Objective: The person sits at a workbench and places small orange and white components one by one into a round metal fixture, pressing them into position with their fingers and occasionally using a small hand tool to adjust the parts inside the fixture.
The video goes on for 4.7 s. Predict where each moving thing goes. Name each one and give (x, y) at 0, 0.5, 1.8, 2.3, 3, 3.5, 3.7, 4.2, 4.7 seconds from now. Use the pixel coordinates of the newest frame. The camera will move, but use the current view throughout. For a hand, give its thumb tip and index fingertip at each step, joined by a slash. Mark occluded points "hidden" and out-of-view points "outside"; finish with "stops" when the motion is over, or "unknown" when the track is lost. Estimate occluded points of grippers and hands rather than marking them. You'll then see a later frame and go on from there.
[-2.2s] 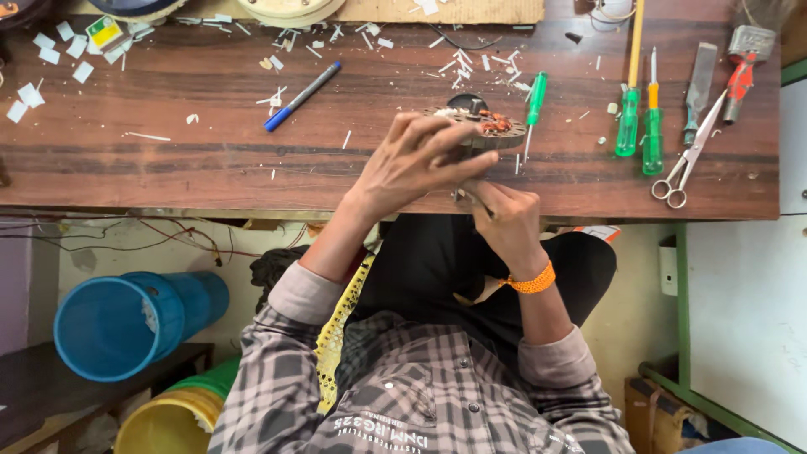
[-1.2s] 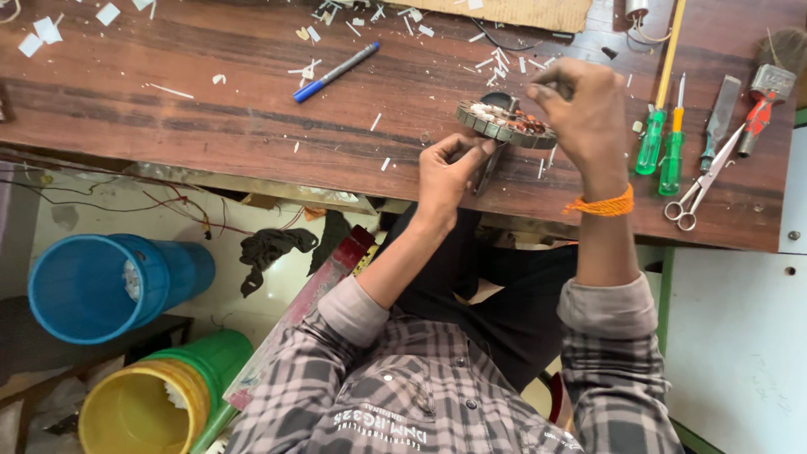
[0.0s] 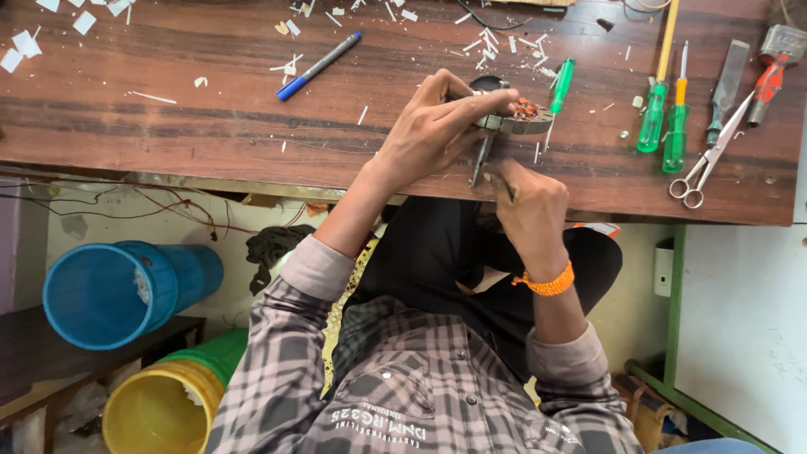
thin copper winding wire: (487, 172) (509, 174) (581, 132) (488, 185) (507, 135) (545, 76) (572, 83) (549, 150) (489, 190)
left hand: (492, 140)/(512, 90) (473, 169)/(485, 158) (507, 137)/(519, 76) (501, 140)/(513, 98) (490, 168)/(487, 158) (496, 131)/(493, 136) (495, 140)/(488, 135) (504, 139)/(505, 60) (480, 145)/(520, 123)
right hand: (493, 173)/(497, 170) (513, 178)/(517, 169) (586, 132)/(589, 126) (498, 186)/(497, 182) (510, 135)/(520, 130) (549, 76)/(556, 70) (576, 84)/(582, 80) (558, 152)/(561, 150) (492, 189)/(499, 187)

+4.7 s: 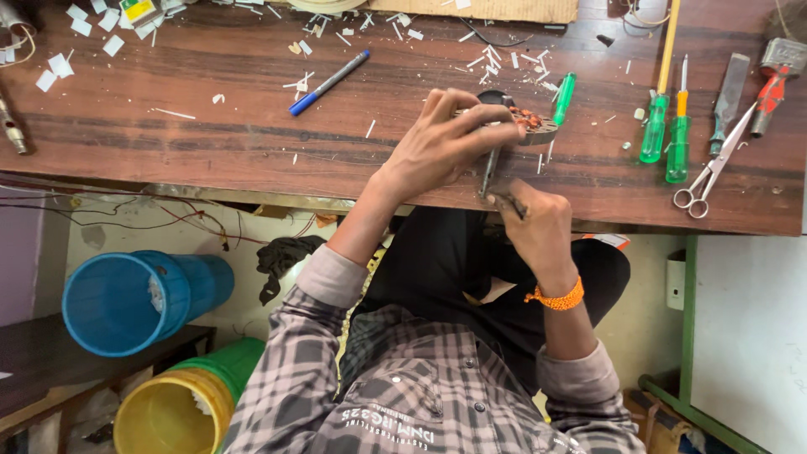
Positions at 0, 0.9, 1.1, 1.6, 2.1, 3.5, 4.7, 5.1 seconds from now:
thin copper winding wire: (489, 195) (504, 103) (524, 86) (584, 93) (522, 176) (499, 200) (554, 100) (532, 156)
left hand: (479, 152)/(517, 130) (488, 161)/(485, 165) (488, 146)/(487, 146) (512, 155)/(513, 116) (498, 140)/(508, 91) (480, 175)/(508, 164) (500, 154)/(491, 142) (502, 148)/(500, 77)
right hand: (492, 195)/(499, 192) (507, 98)/(516, 98) (527, 88)/(535, 84) (590, 92)/(596, 94) (525, 174)/(531, 169) (507, 203)/(509, 199) (560, 99)/(562, 94) (545, 160)/(544, 150)

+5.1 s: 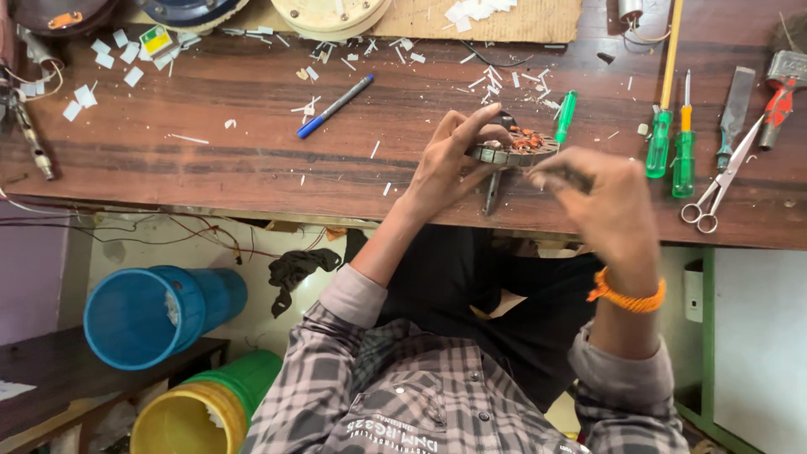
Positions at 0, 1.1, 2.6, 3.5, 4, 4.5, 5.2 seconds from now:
thin copper winding wire: (530, 175) (502, 143) (506, 207) (506, 156) (532, 121) (578, 131) (505, 195)
left hand: (500, 167)/(494, 101) (490, 176)/(482, 178) (496, 170)/(528, 121) (494, 190)/(485, 181) (503, 164)/(499, 159) (514, 175)/(518, 116) (494, 190)/(523, 177)
right hand: (542, 179)/(541, 169) (505, 145)/(516, 139) (508, 206)/(518, 205) (507, 158)/(518, 153) (535, 121)/(542, 116) (582, 130)/(585, 131) (514, 201)/(511, 193)

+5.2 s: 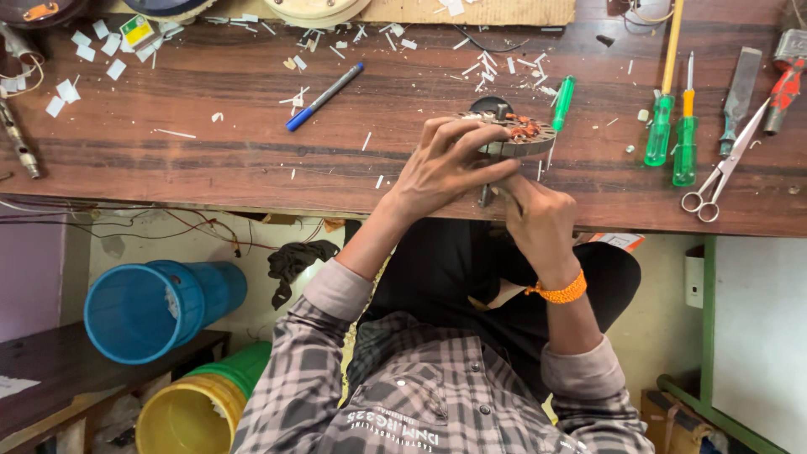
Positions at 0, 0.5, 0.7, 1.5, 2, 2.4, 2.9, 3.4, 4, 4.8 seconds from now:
thin copper winding wire: (496, 184) (526, 168) (502, 120) (601, 111) (527, 193) (514, 183) (501, 173) (500, 169) (488, 206) (506, 161)
left hand: (483, 178)/(512, 166) (485, 169)/(472, 166) (488, 167)/(484, 168) (492, 160)/(486, 157) (497, 159)/(506, 95) (492, 153)/(505, 104) (485, 155)/(503, 122) (485, 162)/(504, 129) (472, 178)/(519, 174) (494, 182)/(488, 174)
right hand: (504, 190)/(502, 181) (531, 170)/(538, 165) (505, 119)/(512, 113) (603, 111)/(607, 104) (536, 202)/(536, 187) (517, 209)/(543, 174) (501, 178)/(510, 162) (521, 197)/(505, 165) (509, 214)/(492, 193) (509, 160)/(516, 154)

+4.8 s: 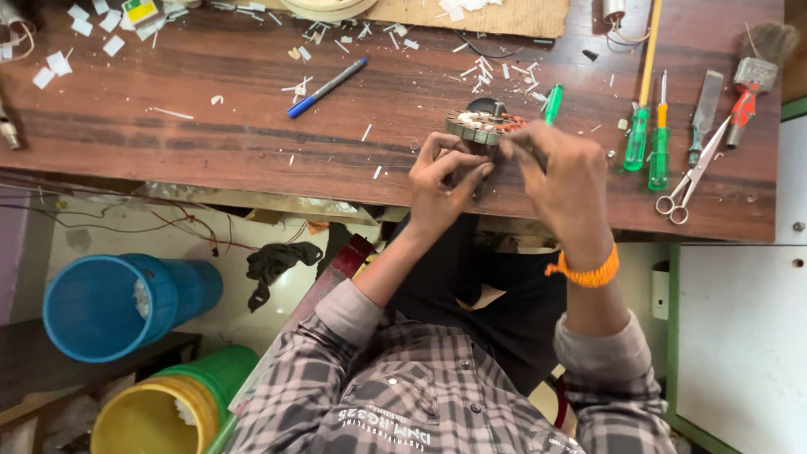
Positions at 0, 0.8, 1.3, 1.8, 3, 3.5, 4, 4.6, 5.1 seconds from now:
thin copper winding wire: (502, 143) (547, 101) (518, 160) (513, 167) (498, 122) (510, 100) (510, 99) (540, 103) (520, 167)
left hand: (488, 168)/(482, 160) (490, 155)/(483, 139) (498, 149)/(499, 92) (499, 148)/(503, 116) (487, 154)/(479, 154) (491, 147)/(488, 150) (492, 147)/(491, 151) (503, 160)/(497, 142) (500, 155)/(528, 119)
right hand: (505, 142)/(511, 137) (550, 100)/(558, 97) (521, 158)/(526, 149) (516, 168)/(519, 157) (500, 122)/(505, 114) (516, 101)/(520, 96) (514, 98)/(522, 96) (543, 102)/(548, 98) (526, 170)/(535, 163)

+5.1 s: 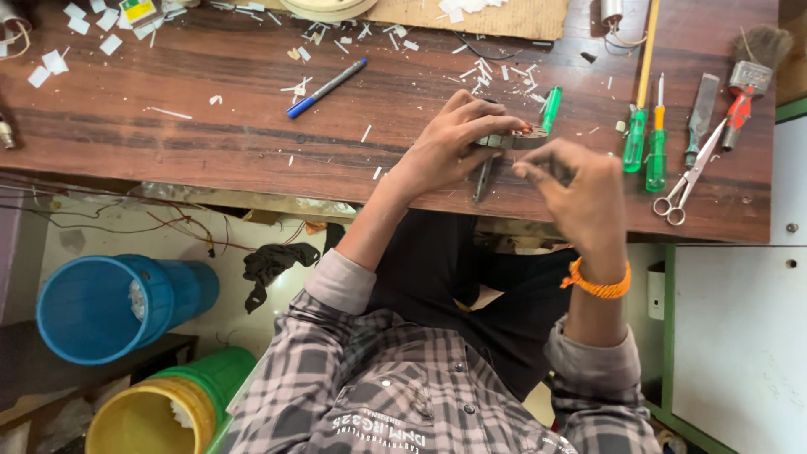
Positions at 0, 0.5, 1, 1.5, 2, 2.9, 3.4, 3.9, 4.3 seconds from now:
thin copper winding wire: (516, 165) (490, 193) (512, 179) (502, 109) (558, 101) (500, 181) (517, 166) (505, 111) (544, 106)
left hand: (496, 153)/(524, 117) (474, 164)/(518, 155) (486, 180)/(484, 166) (487, 156)/(484, 162) (494, 163)/(488, 138) (482, 170)/(513, 159) (494, 168)/(495, 157) (490, 154)/(481, 152) (505, 153)/(506, 120)
right hand: (521, 169)/(530, 162) (491, 196)/(498, 190) (515, 183)/(522, 177) (506, 107)/(509, 104) (561, 103)/(568, 102) (500, 182)/(501, 175) (520, 169)/(527, 162) (510, 108)/(516, 106) (547, 104)/(555, 100)

